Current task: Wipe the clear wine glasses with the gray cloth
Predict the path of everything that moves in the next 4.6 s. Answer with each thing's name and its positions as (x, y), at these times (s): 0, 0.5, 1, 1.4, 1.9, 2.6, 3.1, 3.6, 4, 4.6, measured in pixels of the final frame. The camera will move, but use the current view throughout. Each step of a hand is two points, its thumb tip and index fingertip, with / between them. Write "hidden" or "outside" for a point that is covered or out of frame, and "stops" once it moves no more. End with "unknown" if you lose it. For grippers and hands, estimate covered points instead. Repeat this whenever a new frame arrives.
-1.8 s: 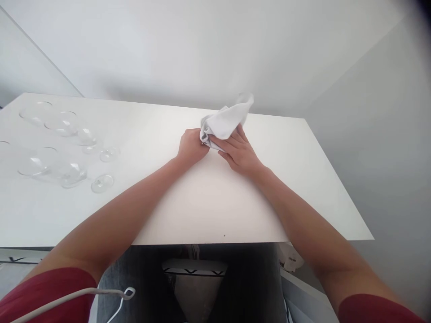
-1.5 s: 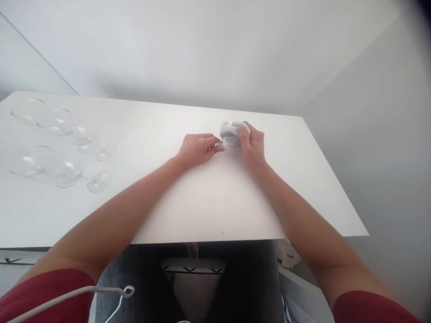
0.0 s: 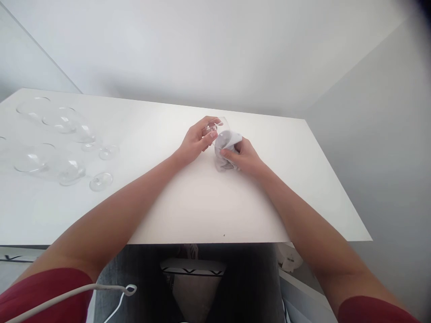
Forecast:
gray cloth: (227, 148) (226, 144) (255, 126) (242, 142) (245, 144) (227, 157) (224, 157) (237, 155) (239, 155) (239, 160)
small clear wine glass: (220, 131) (216, 128) (221, 122) (221, 129) (225, 131) (213, 127) (223, 128) (249, 121) (257, 121) (247, 117)
left hand: (218, 133)/(222, 125) (216, 128)/(219, 118) (208, 126)/(207, 104) (219, 138)/(219, 110) (218, 135)/(217, 114) (213, 130)/(214, 108) (220, 137)/(218, 108) (212, 123)/(208, 116) (203, 115)/(203, 126) (209, 120)/(192, 135)
right hand: (222, 147)/(224, 144) (219, 146)/(223, 143) (259, 119)/(256, 122) (253, 118)/(237, 128) (261, 119)/(247, 132) (224, 160)/(212, 150) (223, 160)/(212, 152) (233, 151)/(231, 143) (237, 151)/(236, 145) (237, 157)/(234, 148)

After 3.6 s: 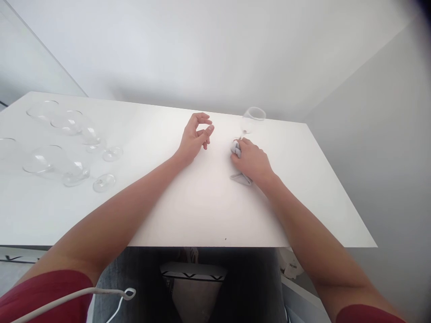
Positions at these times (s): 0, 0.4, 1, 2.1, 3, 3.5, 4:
gray cloth: (238, 158) (240, 158) (240, 163) (72, 182) (211, 154) (209, 144) (198, 152)
small clear wine glass: (63, 166) (63, 166) (63, 166) (40, 168) (187, 117) (189, 119) (188, 124)
left hand: (214, 127)/(210, 119) (206, 119)/(205, 129) (211, 124)/(194, 138) (181, 110)/(176, 130) (179, 105)/(185, 110) (188, 110)/(194, 114) (191, 110)/(195, 117)
right hand: (235, 154)/(232, 146) (238, 154)/(237, 149) (238, 160)/(235, 151) (69, 187)/(33, 177) (220, 130)/(221, 115) (212, 128)/(212, 128) (195, 145)/(189, 129)

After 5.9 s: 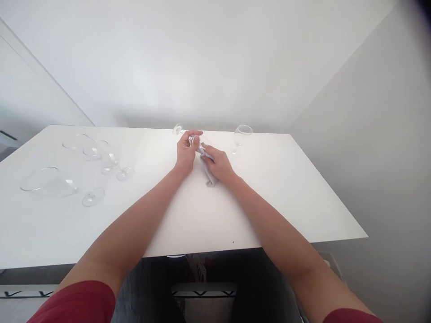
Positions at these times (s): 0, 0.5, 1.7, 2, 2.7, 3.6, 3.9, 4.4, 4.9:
gray cloth: (206, 160) (213, 159) (237, 135) (223, 136) (208, 149) (218, 145) (227, 141) (216, 145) (215, 145)
small clear wine glass: (193, 141) (201, 137) (186, 125) (209, 134) (177, 133) (207, 138) (206, 138) (215, 149) (212, 148)
left hand: (199, 134)/(203, 136) (203, 137)/(204, 132) (194, 133)/(197, 145) (214, 146)/(214, 140) (195, 132)/(192, 138) (214, 145)/(211, 159) (214, 145)/(213, 159) (223, 162)/(212, 169) (221, 156)/(211, 165)
right hand: (204, 157)/(197, 150) (209, 150)/(205, 146) (240, 138)/(242, 134) (226, 138)/(224, 147) (223, 138)/(219, 141) (212, 142)/(214, 146) (225, 139)/(224, 144) (216, 148)/(220, 138) (218, 142)/(219, 142)

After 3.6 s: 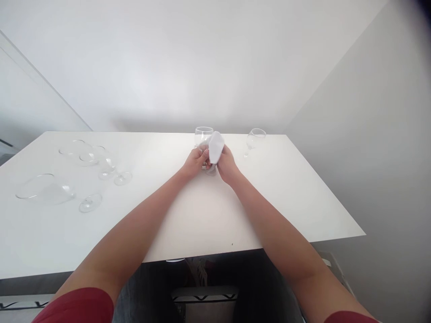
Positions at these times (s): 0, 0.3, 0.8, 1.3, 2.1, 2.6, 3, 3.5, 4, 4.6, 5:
gray cloth: (215, 147) (224, 144) (213, 148) (211, 147) (212, 146) (207, 153) (204, 158) (206, 158) (196, 163) (209, 152) (221, 155)
small clear wine glass: (204, 141) (203, 141) (212, 151) (209, 151) (208, 151) (202, 150) (200, 147) (198, 146) (186, 141) (193, 141) (197, 141)
left hand: (210, 148)/(209, 161) (210, 148)/(210, 162) (220, 164)/(209, 171) (218, 159)/(209, 168) (215, 156)/(212, 160) (198, 136)/(208, 142) (194, 135)/(206, 138) (190, 132)/(202, 137) (177, 131)/(187, 134) (186, 131)/(197, 135) (186, 130)/(196, 133)
right hand: (209, 145)/(211, 149) (221, 141)/(220, 146) (212, 151)/(216, 141) (214, 145)/(216, 144) (211, 148)/(216, 149) (203, 158)/(206, 157) (203, 165)/(202, 159) (208, 162)/(204, 159) (202, 162)/(200, 151) (209, 151)/(215, 149) (214, 147)/(215, 151)

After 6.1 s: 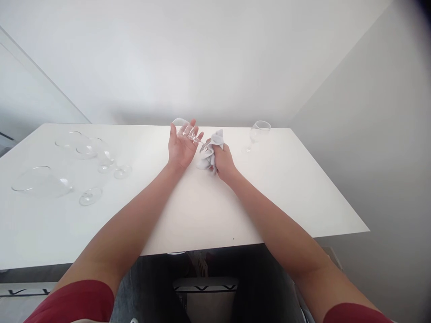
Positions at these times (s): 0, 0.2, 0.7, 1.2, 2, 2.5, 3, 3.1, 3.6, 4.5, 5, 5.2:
gray cloth: (210, 151) (212, 146) (199, 165) (201, 164) (214, 161) (194, 158) (99, 160) (100, 164) (203, 149) (198, 149) (207, 138) (198, 142)
small clear wine glass: (187, 132) (186, 134) (197, 134) (203, 136) (238, 132) stops
small clear wine glass: (102, 155) (102, 155) (102, 155) (102, 155) (102, 155) (102, 155) (102, 155) (92, 149) (197, 130) (182, 132) (189, 130) (193, 134)
left hand: (171, 121)/(187, 124) (173, 122)/(183, 125) (196, 127)/(196, 124) (201, 130)/(205, 123) (196, 127)/(205, 135) (181, 126)/(183, 144) (184, 128)/(180, 146) (184, 128)/(181, 145) (194, 132)/(202, 123) (170, 126)/(182, 128) (181, 123)/(192, 125) (185, 123)/(198, 131)
right hand: (211, 143)/(210, 147) (212, 152)/(211, 151) (204, 171)/(195, 162) (206, 172)/(201, 161) (216, 166)/(222, 156) (198, 162)/(193, 149) (113, 167)/(88, 142) (110, 167)/(97, 156) (206, 149)/(200, 139) (209, 150)/(209, 145) (205, 146)/(210, 137) (199, 146)/(207, 126)

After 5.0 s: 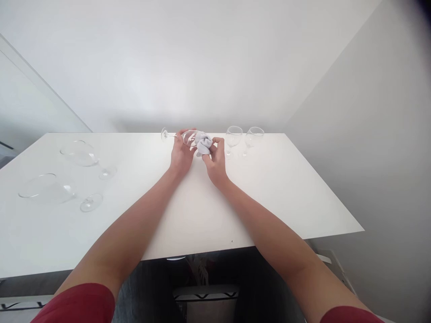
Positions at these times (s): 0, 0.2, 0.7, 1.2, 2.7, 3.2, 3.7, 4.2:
gray cloth: (204, 144) (195, 148) (202, 149) (205, 147) (229, 145) (218, 144) (202, 151) (199, 158)
small clear wine glass: (187, 137) (190, 141) (194, 144) (199, 141) (220, 148) (206, 144) (203, 153) (174, 132)
left hand: (179, 131)/(190, 132) (183, 131)/(195, 138) (189, 134)/(192, 129) (197, 138)/(198, 131) (211, 154)/(212, 162) (191, 158)/(189, 161) (196, 164)/(190, 168) (176, 143)/(179, 154)
right hand: (202, 152)/(207, 143) (196, 152)/(204, 133) (210, 148)/(208, 134) (210, 147)/(211, 133) (227, 140)/(226, 128) (215, 144)/(216, 127) (192, 149)/(191, 150) (215, 140)/(207, 142)

